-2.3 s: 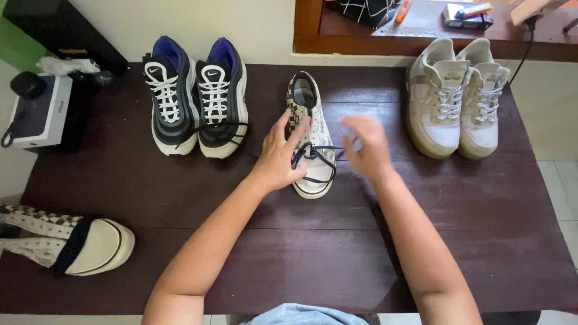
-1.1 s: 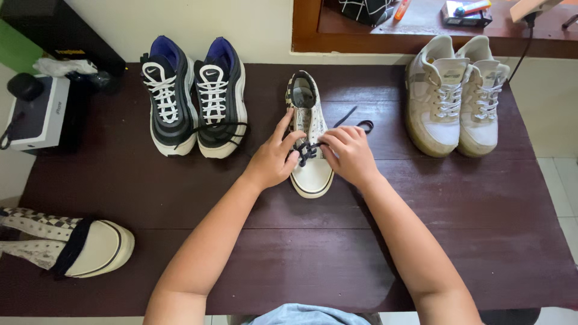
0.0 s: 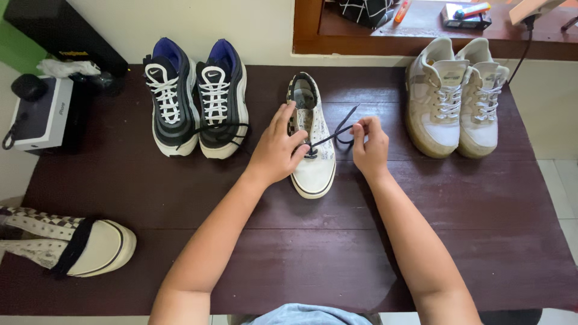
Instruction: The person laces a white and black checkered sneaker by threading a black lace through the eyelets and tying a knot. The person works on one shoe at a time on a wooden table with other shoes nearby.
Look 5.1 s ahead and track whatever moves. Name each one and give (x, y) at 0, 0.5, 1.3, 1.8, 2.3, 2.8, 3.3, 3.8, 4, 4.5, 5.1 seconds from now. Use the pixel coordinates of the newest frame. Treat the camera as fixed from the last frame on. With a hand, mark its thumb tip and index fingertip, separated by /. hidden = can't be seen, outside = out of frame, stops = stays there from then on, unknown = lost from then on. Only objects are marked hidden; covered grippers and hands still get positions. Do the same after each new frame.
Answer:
black shoelace: (313, 146) (318, 147) (316, 155) (316, 154) (311, 152) (320, 158) (318, 150) (316, 149) (322, 152) (313, 180) (311, 149)
left hand: (306, 148)/(303, 138) (319, 138)/(309, 141) (312, 143)/(312, 146) (307, 145)/(310, 125) (302, 142)/(295, 151) (311, 151)/(325, 150) (309, 147)/(309, 141) (302, 141)/(299, 139) (312, 151)/(319, 144) (318, 146)/(312, 172) (267, 149)/(260, 149)
right hand: (357, 124)/(359, 127) (344, 134)/(346, 123) (318, 165)/(315, 135) (319, 163)/(318, 147) (332, 142)/(332, 135) (331, 150)/(317, 148) (361, 128)/(339, 134) (381, 120)/(352, 127) (360, 126)/(348, 128) (347, 175)/(321, 148) (400, 108)/(410, 102)

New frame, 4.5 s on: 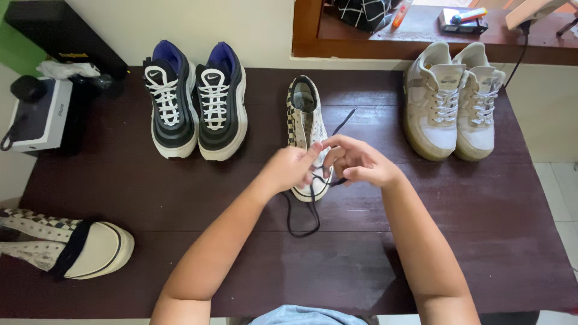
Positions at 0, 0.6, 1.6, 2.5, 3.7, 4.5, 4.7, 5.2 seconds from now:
black shoelace: (312, 181) (311, 150) (306, 146) (314, 156) stops
left hand: (318, 148)/(312, 173) (268, 150)/(260, 150) (263, 139)/(256, 130) (314, 148)/(314, 140) stops
right hand: (347, 176)/(321, 149) (399, 109)/(409, 104) (362, 139)/(358, 134) (401, 112)/(406, 116) (326, 151)/(328, 147) (318, 152)/(322, 149) (322, 145)/(326, 145) (320, 154)/(310, 131)

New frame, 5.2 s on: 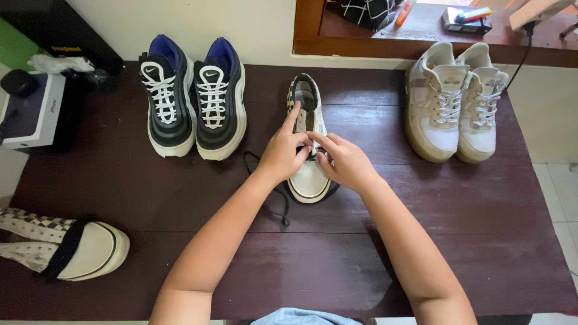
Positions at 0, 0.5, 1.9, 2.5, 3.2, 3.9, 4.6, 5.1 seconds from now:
left hand: (309, 150)/(308, 144) (308, 148)/(306, 147) (308, 174)/(303, 166) (327, 203)/(314, 196) (292, 136)/(290, 130) (255, 120)/(253, 111) (292, 136)/(292, 134) (296, 142)/(300, 136)
right hand: (319, 155)/(308, 132) (308, 169)/(318, 135) (314, 179)/(310, 132) (319, 156)/(309, 142) (322, 150)/(310, 141) (322, 154)/(318, 144) stops

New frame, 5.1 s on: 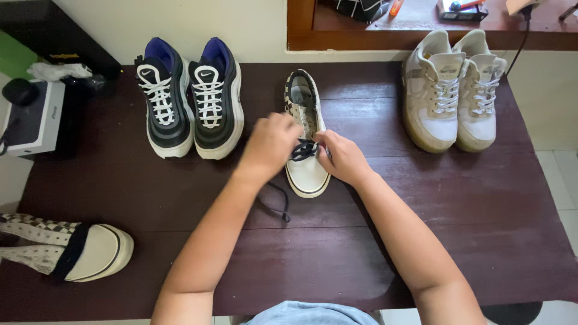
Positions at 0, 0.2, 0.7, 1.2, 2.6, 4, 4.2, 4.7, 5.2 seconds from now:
left hand: (294, 139)/(298, 133) (298, 144)/(305, 141) (266, 133)/(263, 128) (305, 143)/(305, 135) (297, 154)/(288, 145) (236, 114)/(239, 120) (193, 93)/(203, 102) (268, 119)/(271, 118) (298, 142)/(299, 141)
right hand: (320, 149)/(318, 138) (320, 149)/(318, 138) (320, 150)/(319, 139) (323, 147)/(319, 138) (318, 149)/(310, 137) (373, 127)/(367, 132) (343, 166)/(341, 173) (337, 134)/(330, 126) (314, 145)/(308, 132)

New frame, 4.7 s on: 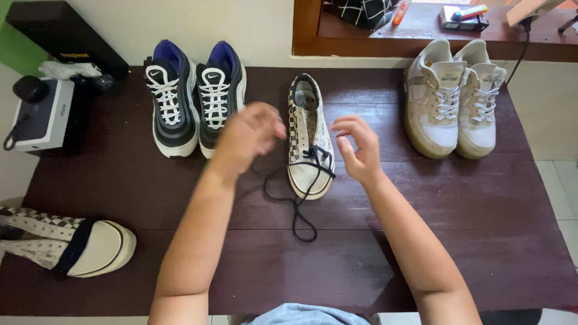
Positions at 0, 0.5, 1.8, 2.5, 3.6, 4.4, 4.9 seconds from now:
left hand: (272, 121)/(275, 121) (302, 144)/(302, 143) (300, 152)/(297, 149) (298, 149)/(301, 139) (293, 152)/(303, 139) (291, 149)/(297, 139) (293, 145)/(296, 139)
right hand: (340, 137)/(333, 129) (317, 148)/(311, 135) (319, 154)/(305, 141) (306, 149)/(305, 145) (321, 142)/(315, 131) (333, 140)/(327, 129) (351, 126)/(347, 124)

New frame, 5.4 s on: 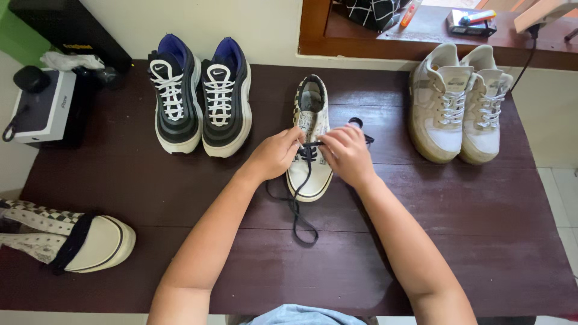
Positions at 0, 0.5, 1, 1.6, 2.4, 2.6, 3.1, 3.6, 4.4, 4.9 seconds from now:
black shoelace: (309, 151) (309, 150) (308, 151) (315, 155) (310, 147) (312, 142) (319, 158) (320, 161) (310, 154) (310, 147)
left hand: (297, 144)/(300, 139) (293, 141)/(300, 138) (300, 143)/(306, 132) (313, 154)/(313, 147) (284, 144)/(287, 145) (283, 144)/(285, 145) (311, 143)/(316, 138) (317, 159)/(306, 158) (300, 141)/(300, 148) (298, 146)/(303, 144)
right hand: (322, 147)/(322, 137) (353, 127)/(354, 125) (338, 136)/(341, 122) (337, 144)/(330, 133) (340, 154)/(337, 146) (363, 136)/(364, 132) (378, 135)/(370, 139) (377, 115)/(384, 115) (325, 151)/(325, 145) (340, 135)/(338, 129)

